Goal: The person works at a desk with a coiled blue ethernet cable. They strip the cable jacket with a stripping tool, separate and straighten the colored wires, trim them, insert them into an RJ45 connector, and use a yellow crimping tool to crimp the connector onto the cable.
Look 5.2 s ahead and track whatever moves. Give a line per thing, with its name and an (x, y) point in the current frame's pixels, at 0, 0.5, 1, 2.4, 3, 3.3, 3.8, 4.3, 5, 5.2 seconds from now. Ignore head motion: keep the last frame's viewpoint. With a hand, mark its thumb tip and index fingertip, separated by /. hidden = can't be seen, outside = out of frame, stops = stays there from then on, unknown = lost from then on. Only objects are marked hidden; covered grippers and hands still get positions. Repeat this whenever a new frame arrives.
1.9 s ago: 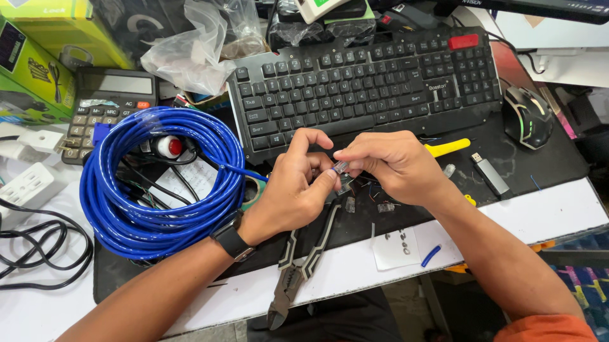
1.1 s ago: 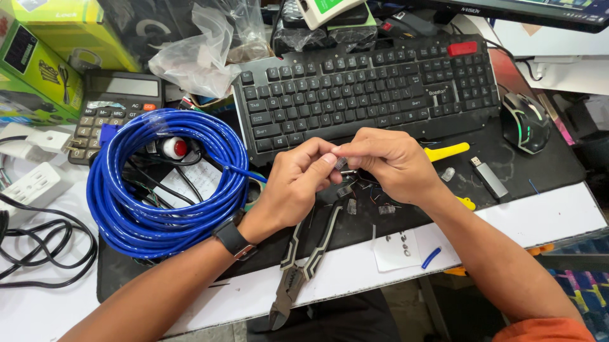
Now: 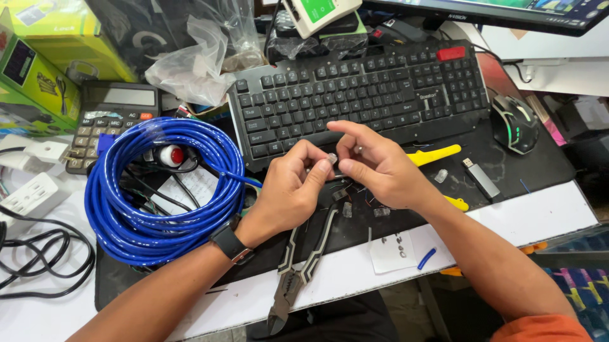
coiled blue ethernet cable: (166, 190) (154, 200) (144, 201) (149, 190) (154, 191) (153, 192) (142, 194) stops
clear RJ45 connector: (331, 159) (271, 108) (216, 137) hidden hidden hidden (249, 194) (262, 206) (282, 223) (269, 213)
left hand: (325, 165)/(326, 166) (273, 119)/(276, 117) (218, 144)/(224, 137) (244, 207)/(234, 209) (245, 218)/(243, 215) (241, 218)/(243, 215) (253, 205)/(248, 180) (280, 230)/(280, 203) (282, 233)/(282, 207) (263, 216)/(259, 189)
right hand: (343, 168)/(330, 130) (290, 176)/(289, 164) (258, 161)/(245, 161) (274, 198)/(260, 199) (267, 205)/(267, 210) (266, 204)/(272, 208) (269, 194)/(263, 191) (286, 203)/(267, 208) (284, 213)/(266, 221) (285, 192)/(263, 193)

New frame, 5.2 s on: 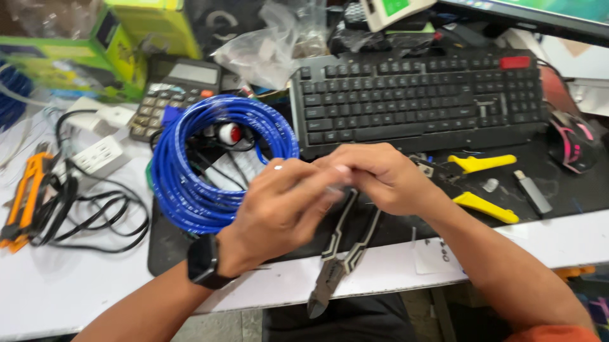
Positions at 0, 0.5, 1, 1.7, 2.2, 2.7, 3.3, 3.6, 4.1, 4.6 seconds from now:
coiled blue ethernet cable: (224, 163) (229, 159) (225, 163) (224, 163) (229, 165) (239, 172) (245, 173) (246, 171) (244, 167) (244, 163)
clear RJ45 connector: (337, 196) (305, 174) (308, 179) hidden hidden (393, 147) (410, 164) (410, 152) hidden hidden
yellow-handled crimping tool: (455, 182) (455, 182) (455, 182) (455, 182) (455, 182) (455, 182) (457, 187) (465, 167) (436, 163) (434, 171)
left hand: (336, 196)/(342, 168) (299, 183)/(293, 178) (301, 189)/(297, 190) (298, 196)/(299, 192) (305, 192)/(302, 192) (383, 177)/(384, 147) (397, 171)/(416, 136) (400, 158)/(405, 144) (390, 148)/(398, 133) (389, 153)/(402, 137)
right hand: (349, 178)/(329, 176) (339, 176)/(323, 168) (321, 182)/(323, 184) (322, 185)/(325, 187) (319, 186)/(326, 187) (387, 161)/(381, 155) (482, 232)/(468, 158) (474, 205)/(487, 144) (434, 202)/(454, 140) (433, 207)/(437, 159)

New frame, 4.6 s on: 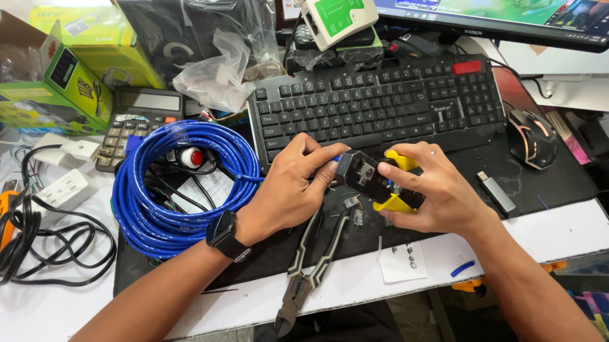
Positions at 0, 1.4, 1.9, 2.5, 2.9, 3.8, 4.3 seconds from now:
yellow-handled crimping tool: (383, 181) (374, 189) (370, 192) (372, 194) (369, 198) (374, 186) (379, 187)
left hand: (332, 167)/(344, 150) (338, 178)/(326, 181) (336, 177)/(325, 185) (341, 183)/(326, 190) (336, 180)/(322, 193) (333, 173)/(331, 171) (338, 187)/(335, 177)
right hand: (387, 215)/(378, 169) (387, 214)/(365, 181) (381, 221)/(361, 182) (383, 219)/(366, 187) (377, 220)/(382, 160) (399, 183)/(405, 158) (398, 184)/(414, 171)

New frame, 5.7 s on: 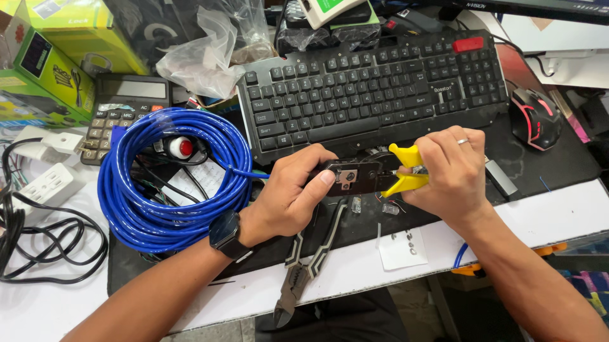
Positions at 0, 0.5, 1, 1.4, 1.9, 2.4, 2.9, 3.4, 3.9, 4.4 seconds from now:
clear RJ45 connector: hidden hidden hidden hidden hidden (336, 161) (346, 186) (342, 194) (339, 192) (339, 197)
yellow-handled crimping tool: (379, 173) (380, 173) (378, 180) (379, 178) (382, 164) (398, 175) (408, 164) (401, 169) (407, 166) (407, 166)
left hand: (330, 175)/(335, 168) (338, 179)/(336, 170) (337, 184)/(337, 176) (339, 183)/(338, 176) (325, 184)/(342, 167) (337, 174)/(336, 150) (344, 194)/(341, 174) (333, 202)/(341, 186) (331, 199)/(333, 182) (332, 207)/(332, 194)
right hand: (406, 166)/(418, 147) (406, 164)/(415, 142) (403, 173)/(412, 154) (400, 176)/(406, 139) (397, 176)/(405, 117) (412, 200)/(409, 144) (422, 195)/(427, 137) (421, 201)/(420, 140) (373, 199)/(373, 174) (344, 201)/(344, 191)

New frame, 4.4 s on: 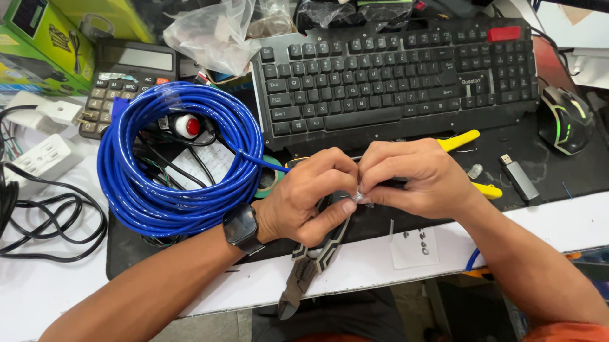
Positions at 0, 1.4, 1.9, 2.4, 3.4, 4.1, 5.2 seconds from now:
coiled blue ethernet cable: (180, 159) (179, 160) (179, 160) (178, 163) (163, 163) (141, 133) (163, 197)
clear RJ45 connector: (360, 196) (358, 166) (361, 164) (372, 175) (366, 155) hidden hidden
left hand: (351, 206)/(353, 193) (353, 174)/(347, 150) (354, 172)/(345, 150) (361, 179)/(351, 150) (245, 214)/(228, 159) (194, 95)/outside (197, 105)/(50, 14)
right hand: (364, 200)/(365, 189) (366, 161)/(366, 155) (370, 165)/(365, 157) (375, 174)/(361, 167) (368, 161)/(367, 148) (269, 165)/(251, 149) (292, 179)/(294, 164)

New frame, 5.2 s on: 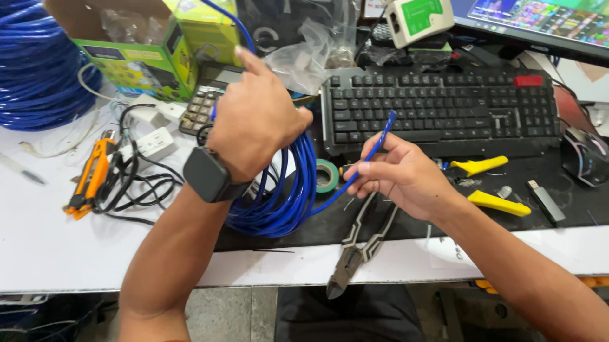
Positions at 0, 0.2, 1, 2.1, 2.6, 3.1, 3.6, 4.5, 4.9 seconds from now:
coiled blue ethernet cable: (269, 171) (264, 177) (302, 159) (306, 138) (305, 143) (301, 137) (302, 144) stops
yellow-handled crimping tool: (466, 182) (466, 182) (466, 182) (465, 168) (473, 119) (452, 125) (430, 142) (433, 151) (431, 152)
left hand: (302, 109)/(230, 43) (307, 116)/(251, 79) (433, 152)/(418, 158) (421, 133)/(413, 132) (425, 144)/(418, 140) (424, 138)/(418, 136) (425, 147)/(427, 139) (423, 149)/(429, 144) (420, 150)/(423, 148)
right hand: (365, 167)/(366, 157) (379, 168)/(384, 152) (461, 145)/(455, 142) (495, 193)/(478, 147) (509, 139)/(460, 126) (490, 148)/(431, 140) (435, 187)/(435, 125) (434, 188)/(443, 126) (433, 189)/(440, 129)

